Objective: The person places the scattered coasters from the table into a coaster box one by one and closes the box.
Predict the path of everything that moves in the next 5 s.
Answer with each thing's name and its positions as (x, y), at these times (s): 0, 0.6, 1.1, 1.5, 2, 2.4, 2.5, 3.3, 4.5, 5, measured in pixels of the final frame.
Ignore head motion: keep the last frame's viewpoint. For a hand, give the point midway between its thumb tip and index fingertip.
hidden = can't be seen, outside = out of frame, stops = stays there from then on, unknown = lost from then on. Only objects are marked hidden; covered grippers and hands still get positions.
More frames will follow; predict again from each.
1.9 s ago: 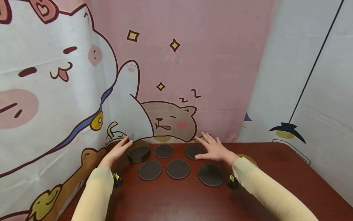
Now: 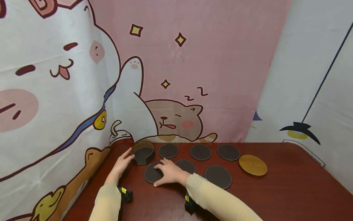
dark round coaster: (155, 173) (164, 169) (164, 158) (161, 154) (153, 151) (148, 156) (147, 156) (145, 158) (142, 163) (142, 163)
round coaster box: (142, 153) (143, 160) stops
left hand: (136, 152) (135, 158) stops
right hand: (157, 177) (167, 172) (167, 161) (164, 157) (155, 154) (151, 157) (150, 158) (147, 160) (165, 153) unknown

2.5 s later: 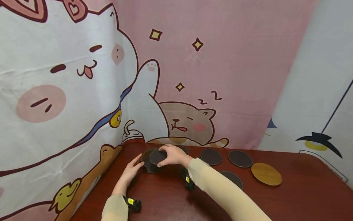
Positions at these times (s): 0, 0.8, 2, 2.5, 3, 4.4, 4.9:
dark round coaster: (159, 157) (156, 158) (153, 163) stops
dark round coaster: (181, 150) (181, 150) (181, 150) (181, 150) hidden (190, 147) (181, 147)
right hand: (162, 158) (158, 160) (176, 154) unknown

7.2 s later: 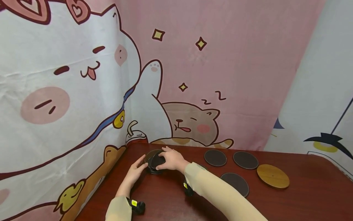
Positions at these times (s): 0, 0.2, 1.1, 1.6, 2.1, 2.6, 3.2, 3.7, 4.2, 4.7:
dark round coaster: (197, 176) (197, 176) (197, 176) (197, 176) (197, 176) (198, 175) (198, 172) (200, 163) (199, 165) (197, 164)
right hand: (161, 162) (161, 162) (173, 167) (194, 173) (199, 174) (198, 177) (198, 175) (201, 167) stops

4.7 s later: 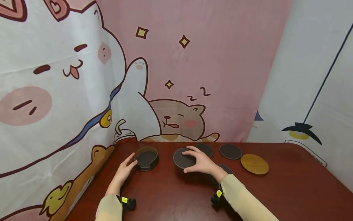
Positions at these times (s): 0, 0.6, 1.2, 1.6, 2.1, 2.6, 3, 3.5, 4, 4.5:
dark round coaster: (185, 158) (179, 148) (164, 151) (156, 151) (153, 155) (146, 157) stops
right hand: (187, 162) (182, 151) (166, 153) (158, 153) (154, 156) (152, 158) (156, 159) (192, 158) (219, 170) (223, 177)

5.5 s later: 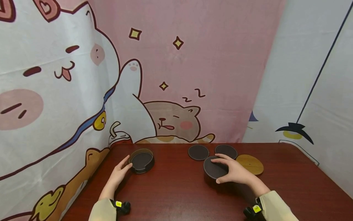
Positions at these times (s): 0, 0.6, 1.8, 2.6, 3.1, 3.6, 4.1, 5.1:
dark round coaster: (216, 168) (211, 167) (154, 159) (141, 160) stops
right hand: (218, 171) (212, 170) (156, 162) (148, 163) (148, 166) (161, 158) (191, 153) (197, 156)

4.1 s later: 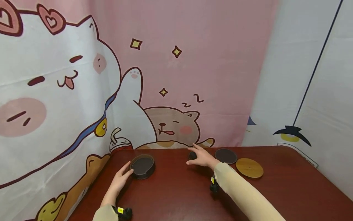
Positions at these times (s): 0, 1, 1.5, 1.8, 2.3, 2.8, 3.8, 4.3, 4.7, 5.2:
dark round coaster: (197, 156) (197, 157) (194, 155) (193, 148) (193, 143) (185, 147) (156, 159) (147, 162) (141, 163) (141, 163)
right hand: (191, 156) (197, 160) (196, 158) (196, 151) (196, 146) (188, 150) (159, 161) (151, 166) (147, 167) (155, 163)

